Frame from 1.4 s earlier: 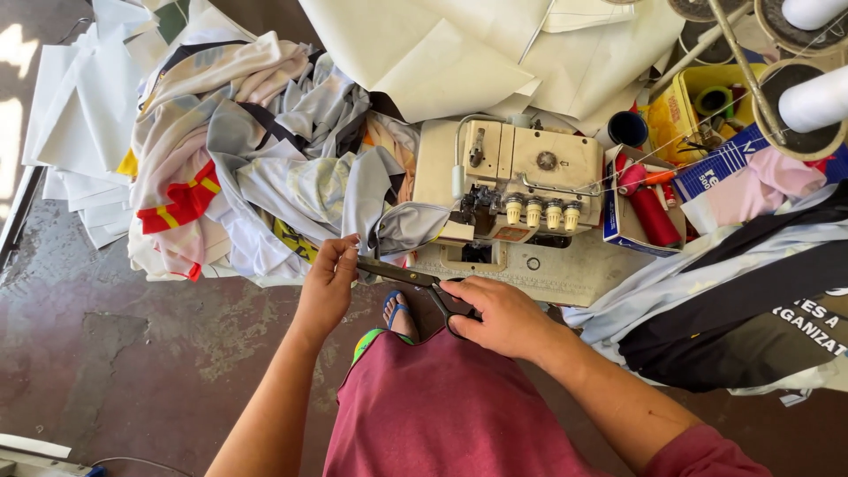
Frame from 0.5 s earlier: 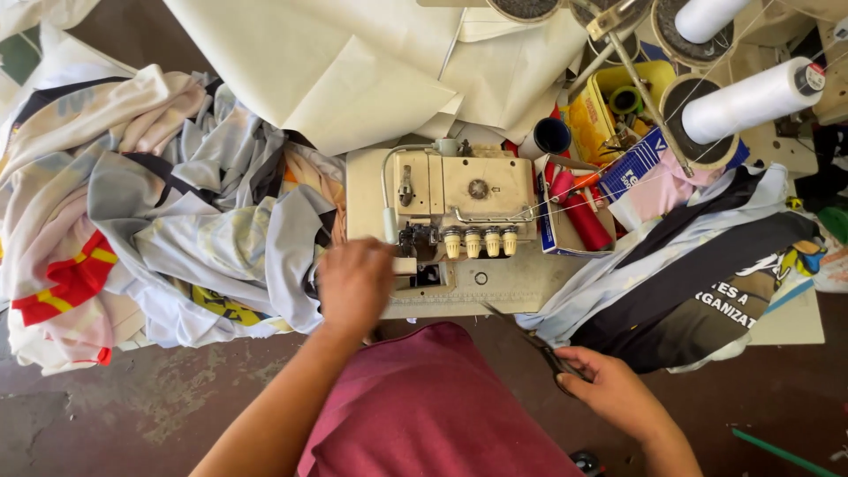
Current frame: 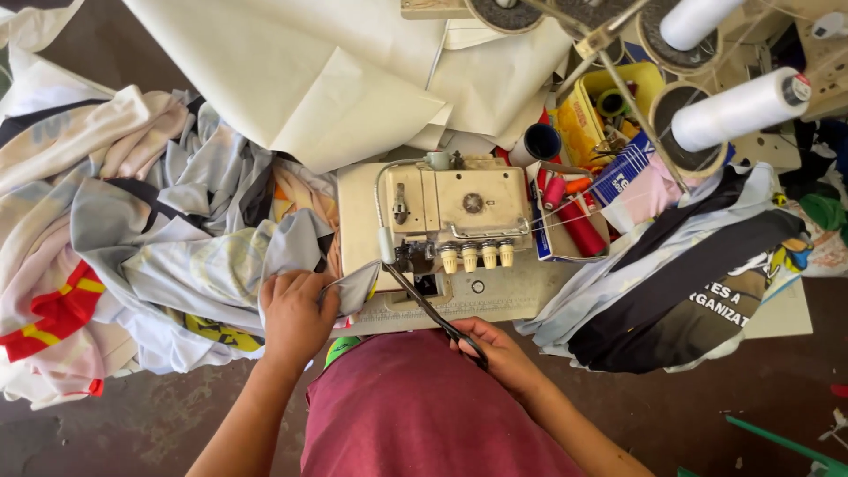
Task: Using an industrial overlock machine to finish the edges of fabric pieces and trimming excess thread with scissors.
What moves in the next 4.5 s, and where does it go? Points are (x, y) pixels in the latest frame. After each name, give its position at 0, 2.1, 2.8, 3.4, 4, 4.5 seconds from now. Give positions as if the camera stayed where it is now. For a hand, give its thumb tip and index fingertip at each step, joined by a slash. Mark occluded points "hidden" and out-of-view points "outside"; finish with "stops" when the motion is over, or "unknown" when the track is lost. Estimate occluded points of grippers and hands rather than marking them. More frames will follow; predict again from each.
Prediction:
black-handled scissors: (432, 313) (521, 286) stops
light gray printed jersey: (219, 265) (661, 292) stops
light gray jersey with black panel: (212, 166) (212, 166) (208, 190) (165, 255) (143, 274) (210, 281)
left hand: (332, 291)/(332, 285) (322, 286)/(319, 275) (143, 143)/(159, 150) (53, 319)/(49, 307) (85, 329)/(79, 313) (192, 381)/(175, 374)
right hand: (457, 341)/(447, 330) (691, 348)/(712, 337) (421, 345)/(419, 333) (247, 325)/(253, 317) (177, 296)/(180, 289) (315, 364)/(329, 341)

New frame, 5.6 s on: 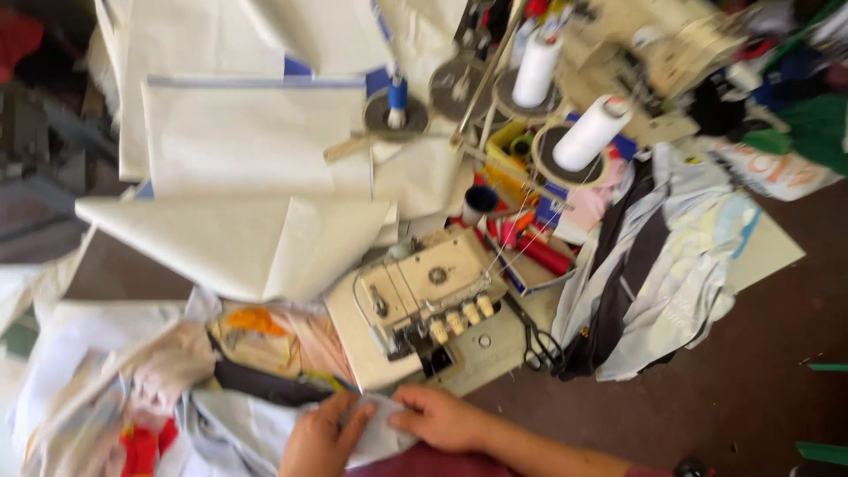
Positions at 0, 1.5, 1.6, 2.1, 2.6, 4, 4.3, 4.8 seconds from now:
light gray jersey with black panel: (272, 417) (319, 382) (313, 387) (307, 413) (290, 393) (280, 410) stops
left hand: (370, 411)/(359, 405) (392, 337)/(378, 348) (394, 337)/(378, 347) (385, 345)/(372, 345) (390, 346)/(379, 339) (418, 365)/(405, 355) (410, 350)/(393, 338) (387, 323)/(374, 307)
right hand: (391, 420)/(396, 422) (416, 361)/(429, 377) (415, 360)/(430, 377) (425, 406)/(426, 404) (422, 413)/(415, 408) (422, 410)/(431, 419) (422, 390)/(432, 402) (429, 370)/(427, 372)

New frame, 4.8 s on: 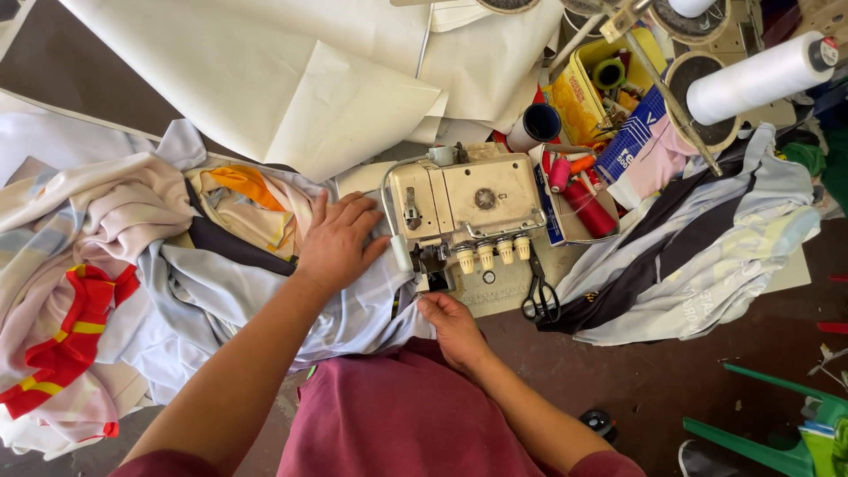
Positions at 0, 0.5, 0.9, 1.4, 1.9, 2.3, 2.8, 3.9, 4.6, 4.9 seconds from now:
light gray jersey with black panel: (258, 298) (262, 299) (298, 300) (280, 277) (277, 278) (274, 273) (274, 288) (270, 282) (266, 269) (254, 273)
left hand: (390, 238)/(380, 216) (355, 275)/(341, 277) (349, 226)/(349, 228) (398, 293)/(396, 285) (407, 295)/(406, 292) (406, 290)/(407, 280) (372, 240)/(364, 243) (410, 288)/(406, 287) (392, 260)/(383, 245) (381, 260)/(371, 245)
right hand: (420, 298)/(416, 299) (424, 310)/(419, 315) (417, 312)/(423, 327) (419, 323)/(431, 335) (426, 327)/(435, 339) (427, 321)/(433, 336) (406, 321)/(406, 330) (407, 305)/(403, 317) (438, 296)/(436, 300) (530, 300)/(539, 289)

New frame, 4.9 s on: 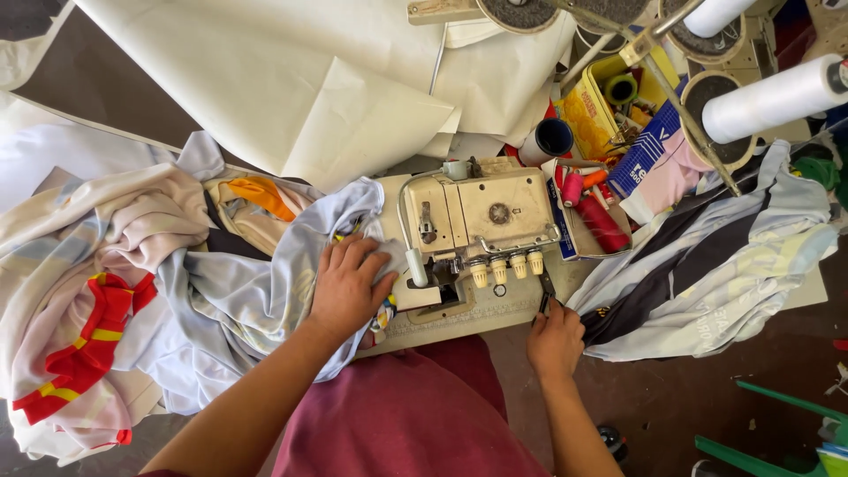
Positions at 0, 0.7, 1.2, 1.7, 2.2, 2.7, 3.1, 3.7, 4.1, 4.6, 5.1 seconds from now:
black-handled scissors: (549, 294) (520, 348) (445, 329) (437, 330) (435, 365) (416, 390) (418, 387) (421, 398) (445, 384) (451, 371) (451, 368)
light gray jersey with black panel: (272, 285) (289, 304) (281, 304) (271, 307) (274, 306) (292, 309) (279, 311) (280, 311) (284, 317) (272, 315) (271, 314)
left hand: (396, 273)/(387, 258) (337, 236)/(329, 220) (244, 310)/(241, 319) (242, 392)/(213, 370) (251, 354)/(248, 336) (286, 357)/(290, 351) (309, 391)/(303, 383) (267, 361)/(285, 350) (315, 339)/(329, 325) (341, 328)/(354, 315) (356, 332)/(370, 321)
right hand: (542, 314)/(552, 302) (536, 382)/(533, 354) (470, 358)/(458, 334) (457, 357)/(449, 329) (464, 401)/(451, 358) (459, 412)/(438, 374) (456, 409)/(435, 374) (465, 424)/(442, 383) (486, 416)/(468, 375) (491, 394)/(469, 357) (495, 389)/(470, 358)

